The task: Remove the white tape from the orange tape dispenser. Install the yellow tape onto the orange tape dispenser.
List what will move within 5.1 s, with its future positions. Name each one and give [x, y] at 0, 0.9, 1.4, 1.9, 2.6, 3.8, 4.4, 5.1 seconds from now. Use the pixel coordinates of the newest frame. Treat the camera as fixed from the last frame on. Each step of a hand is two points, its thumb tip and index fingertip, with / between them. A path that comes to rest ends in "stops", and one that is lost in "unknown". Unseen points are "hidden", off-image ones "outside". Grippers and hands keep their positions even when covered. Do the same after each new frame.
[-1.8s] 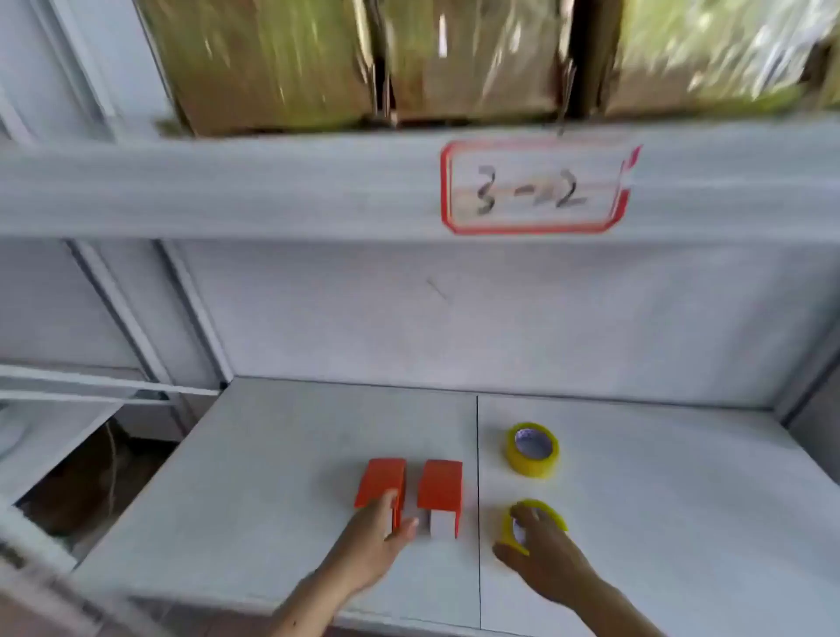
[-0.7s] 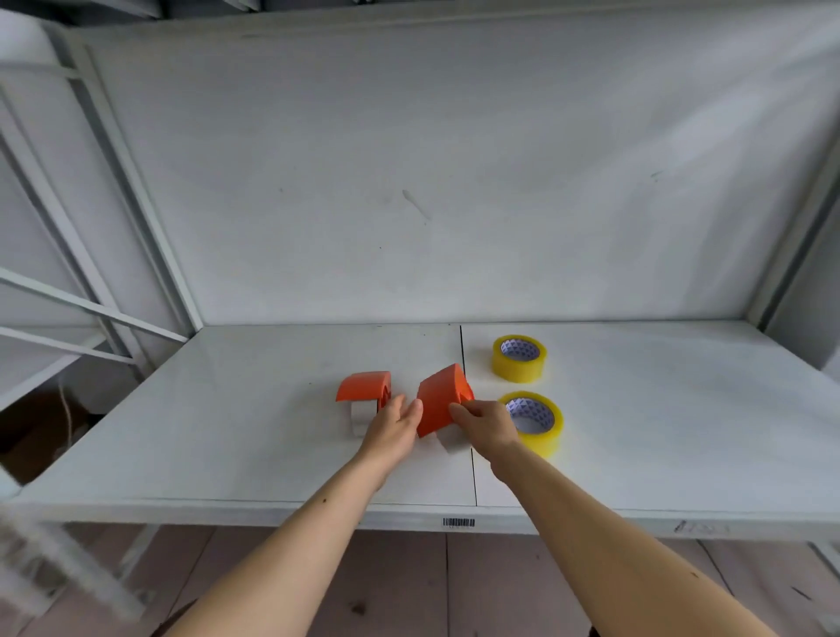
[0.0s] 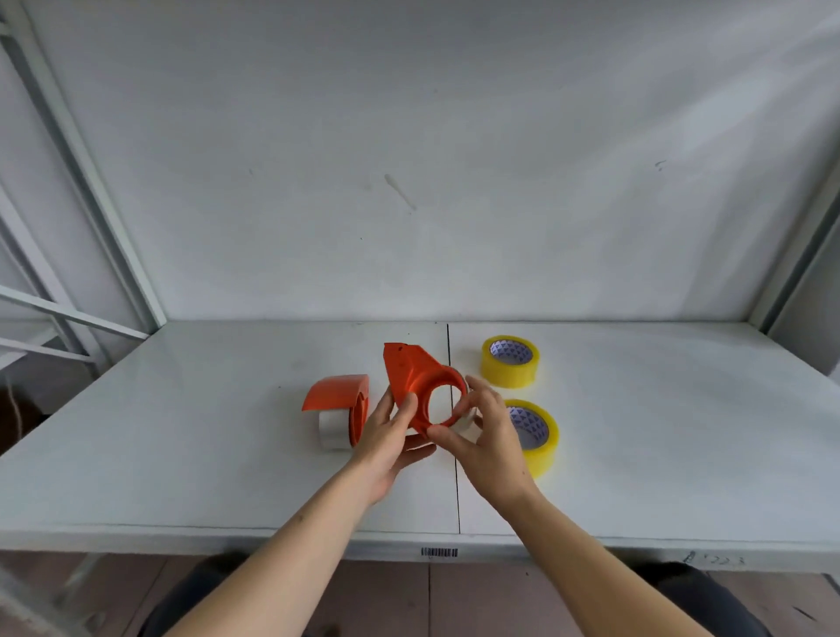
orange tape dispenser: [420, 381] [432, 381] [434, 401] [437, 409] [436, 410] [457, 409] [447, 425] [446, 443]
white tape roll: [459, 407] [471, 354] [448, 368] [447, 374] [547, 393] [588, 418] stops
yellow tape roll: [529, 436] [529, 436] [529, 436] [529, 436] [529, 436] [509, 398] [465, 386] [444, 392]
left hand: [417, 392]/[421, 383] [407, 396]/[437, 401] [424, 383]/[427, 363] [427, 382]/[434, 382] [415, 382]/[419, 381] [437, 386]/[439, 376] [433, 393]/[437, 382] [422, 370]/[438, 384]
right hand: [429, 429]/[444, 405] [478, 320]/[464, 339] [447, 342]/[436, 357] [458, 347]/[443, 368] [553, 389]/[551, 381] [510, 389]/[511, 408] [481, 380]/[463, 378] [445, 394]/[463, 359]

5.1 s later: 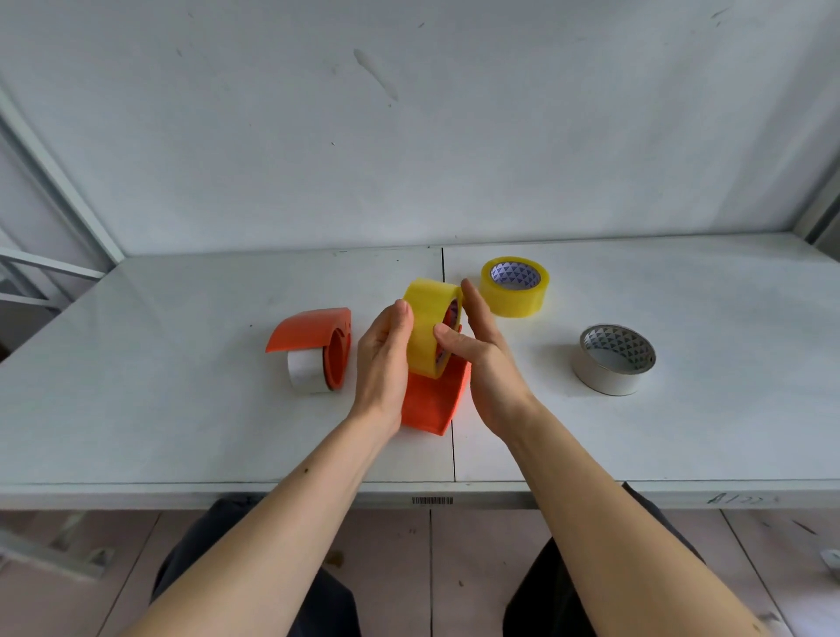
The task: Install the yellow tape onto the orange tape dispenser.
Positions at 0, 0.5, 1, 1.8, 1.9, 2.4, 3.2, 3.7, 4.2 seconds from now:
orange tape dispenser: [433, 391] [430, 389] [437, 386] [444, 385] [445, 384] [444, 385] [454, 386] stops
yellow tape roll: [433, 327] [421, 356] [408, 377] [408, 377] [410, 376] [414, 377] stops
left hand: [401, 300]/[424, 318] [384, 310]/[394, 339] [382, 323]/[392, 366] [381, 349]/[393, 323] [382, 343]/[400, 324] [390, 321]/[402, 337] [434, 378]/[411, 334] [432, 371]/[409, 331] [430, 376]/[409, 341]
right hand: [432, 330]/[457, 285] [436, 322]/[438, 316] [474, 334]/[460, 358] [474, 346]/[468, 370] [468, 342]/[469, 371] [462, 361]/[469, 383] [496, 356]/[517, 366] [486, 337]/[486, 360] [512, 324]/[496, 346]

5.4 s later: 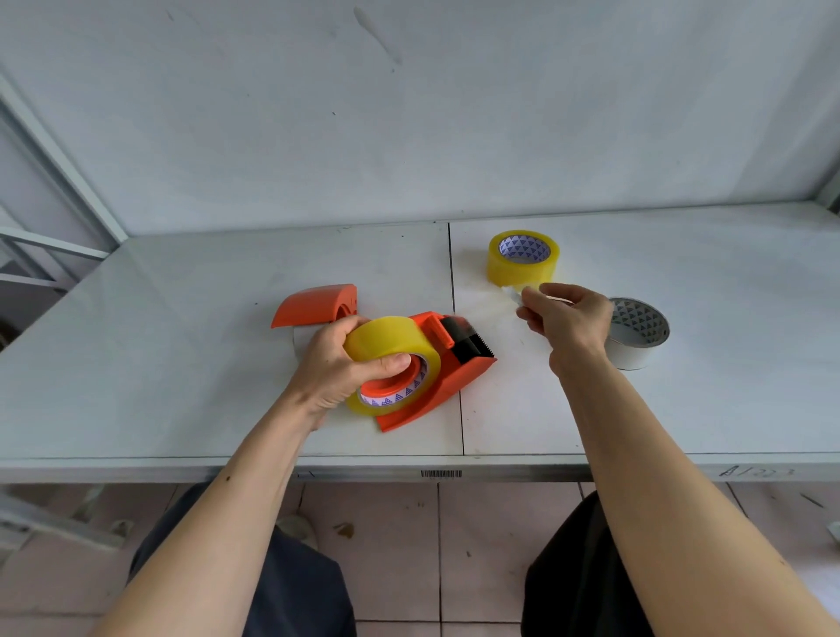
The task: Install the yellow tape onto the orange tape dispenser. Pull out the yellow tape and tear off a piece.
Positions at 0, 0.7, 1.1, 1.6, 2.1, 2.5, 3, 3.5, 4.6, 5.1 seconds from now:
orange tape dispenser: [440, 369] [430, 314] [425, 288] [441, 276] [431, 276] [412, 287] [407, 289] [405, 287] [435, 312] [439, 314]
yellow tape roll: [391, 365] [382, 339] [396, 329] [428, 327] [459, 311] [444, 306] [440, 303] [441, 300] [477, 325] [482, 333]
left hand: [409, 364]/[391, 337] [367, 306]/[368, 305] [354, 305]/[374, 313] [379, 321]/[445, 328] [447, 353]/[423, 347] [449, 387]/[424, 353] [446, 387]/[421, 353] [441, 392]/[425, 344] [438, 398]/[418, 350] [380, 272]/[407, 291]
right hand: [525, 289]/[540, 290] [477, 320]/[467, 302] [461, 292]/[441, 298] [447, 301]/[462, 269] [422, 263]/[439, 254] [398, 269]/[418, 274] [398, 268]/[420, 269] [392, 285]/[415, 271] [427, 306]/[447, 292] [429, 306]/[435, 286]

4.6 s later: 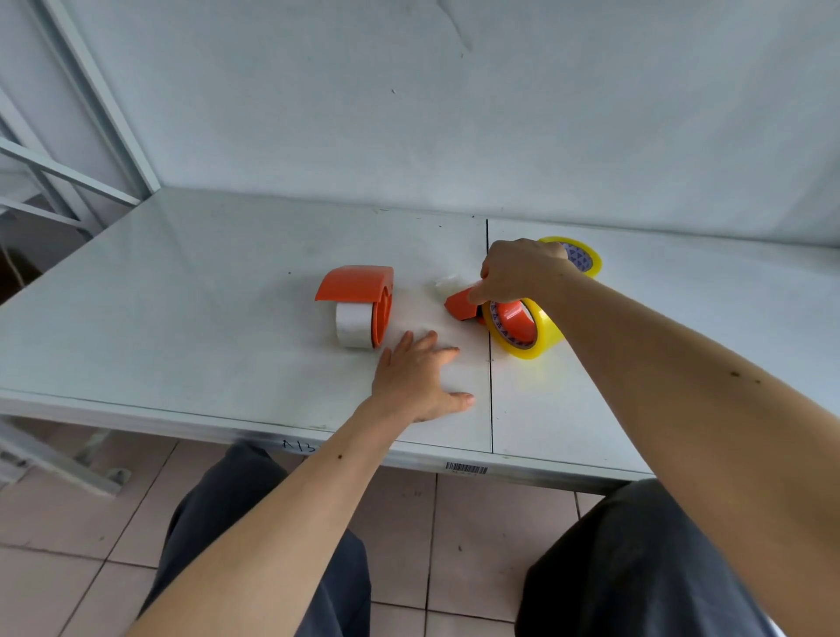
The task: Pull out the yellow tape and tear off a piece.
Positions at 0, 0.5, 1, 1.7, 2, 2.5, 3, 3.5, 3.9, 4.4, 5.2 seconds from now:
orange tape dispenser: [480, 305] [484, 307] [486, 300] [485, 302] [488, 300] [488, 285] [478, 292] [476, 294] [477, 295] [483, 295] [490, 300]
yellow tape roll: [522, 324] [526, 332] [527, 323] [526, 325] [532, 324] [528, 316] [514, 306] [512, 306] [519, 312] [524, 310] [533, 313]
left hand: [474, 391]/[456, 340] [431, 257]/[451, 279] [428, 240]/[452, 271] [442, 289]/[440, 271] [442, 254]/[441, 250] [441, 215]/[446, 225] [438, 231]/[453, 238] [435, 240]/[446, 236] [417, 246]/[431, 246] [431, 244]/[445, 246] [426, 247]/[430, 209]
right hand: [475, 298]/[495, 287] [477, 298]/[482, 279] [476, 289]/[486, 273] [480, 291]/[488, 278] [478, 289]/[494, 272] [479, 282]/[499, 272] [473, 280]/[488, 269] [458, 286]/[483, 262] [479, 272]/[496, 284] [471, 290]/[496, 281] [485, 297]/[503, 266]

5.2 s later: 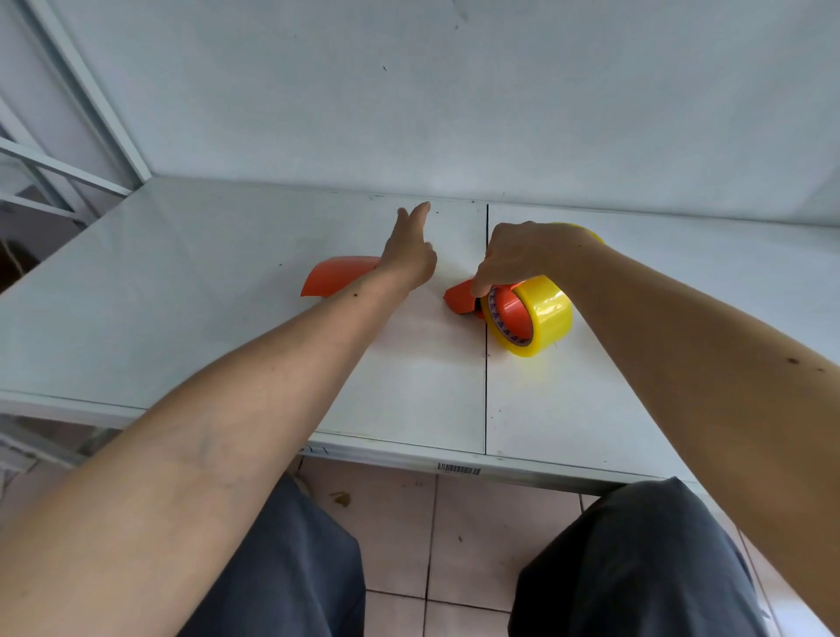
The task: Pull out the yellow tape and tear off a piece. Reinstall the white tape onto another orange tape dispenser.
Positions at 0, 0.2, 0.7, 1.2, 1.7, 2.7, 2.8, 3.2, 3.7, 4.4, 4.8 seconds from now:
orange tape dispenser: [483, 299] [492, 318] [513, 328] [521, 340] [546, 364] [551, 343] stops
orange tape dispenser: [336, 274] [336, 274] [336, 274] [336, 274] [336, 274] [336, 274] [336, 274] [348, 291] [392, 263] [389, 271] [373, 280]
white tape roll: [340, 322] [340, 322] [340, 322] [340, 322] [340, 322] [340, 322] [340, 322] [354, 328] [397, 314] [417, 311] [404, 302]
yellow tape roll: [526, 314] [534, 333] [554, 344] [565, 357] [589, 382] stops
left hand: [416, 244]/[421, 203] [436, 279]/[417, 255] [471, 380]/[441, 314] [460, 378]/[429, 305] [469, 386]/[436, 313] [316, 276]/[300, 265] [311, 271]/[291, 265] [335, 275]/[342, 297] [365, 293]/[374, 287] [349, 281]/[385, 282] [343, 270]/[385, 272]
right hand: [477, 297]/[497, 262] [482, 315]/[506, 284] [494, 322]/[517, 288] [509, 332]/[527, 294] [529, 356]/[547, 318] [429, 302]/[449, 328] [397, 302]/[415, 344] [376, 286]/[371, 314] [436, 284]/[409, 298] [422, 280]/[432, 281] [408, 300]/[401, 278]

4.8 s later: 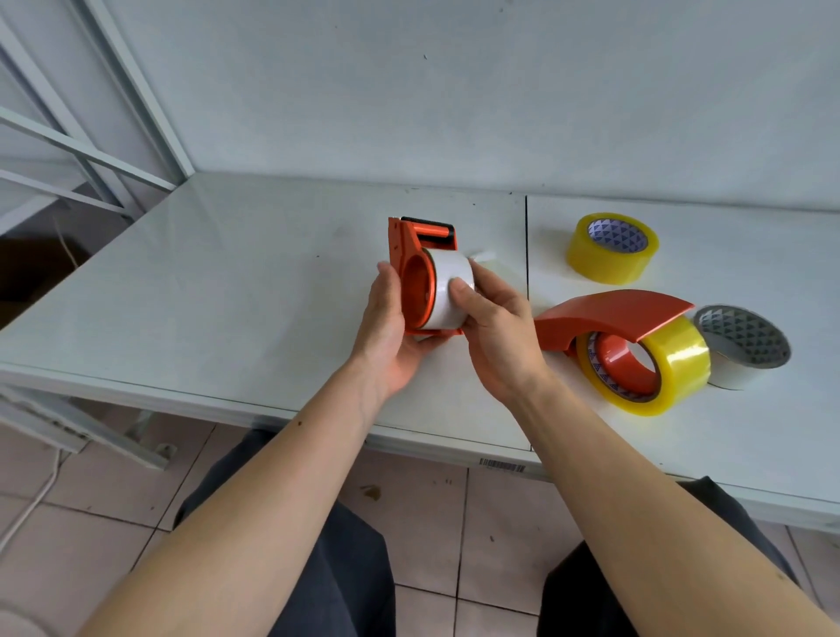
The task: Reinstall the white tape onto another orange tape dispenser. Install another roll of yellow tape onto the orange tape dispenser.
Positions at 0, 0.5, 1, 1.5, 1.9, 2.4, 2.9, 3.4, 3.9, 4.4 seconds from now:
orange tape dispenser: [415, 267] [418, 263] [434, 259] [439, 288] [488, 258] [529, 259] [546, 268] [527, 265] [504, 266] [486, 266]
white tape roll: [446, 289] [468, 279] [483, 269] [465, 266] [572, 217] [748, 298] [750, 311] stops
yellow tape roll: [613, 247] [613, 247] [613, 247] [613, 247] [613, 247] [613, 247] [613, 247] [622, 249] [583, 214] [528, 194]
left hand: [385, 256]/[426, 259] [384, 262]/[404, 250] [398, 261]/[404, 254] [435, 261]/[443, 255] [478, 197]/[485, 194] [533, 200]/[518, 192] [548, 205]/[533, 197] [516, 210]/[515, 206] [490, 216]/[498, 212] [453, 209]/[462, 208]
right hand: [451, 287]/[443, 265] [488, 255]/[466, 257] [505, 244]/[478, 247] [477, 239]/[468, 247] [576, 184]/[571, 193] [737, 310]/[717, 306] [746, 273]/[745, 244] [594, 252]/[606, 242] [584, 207]/[590, 204] [542, 204]/[538, 188]

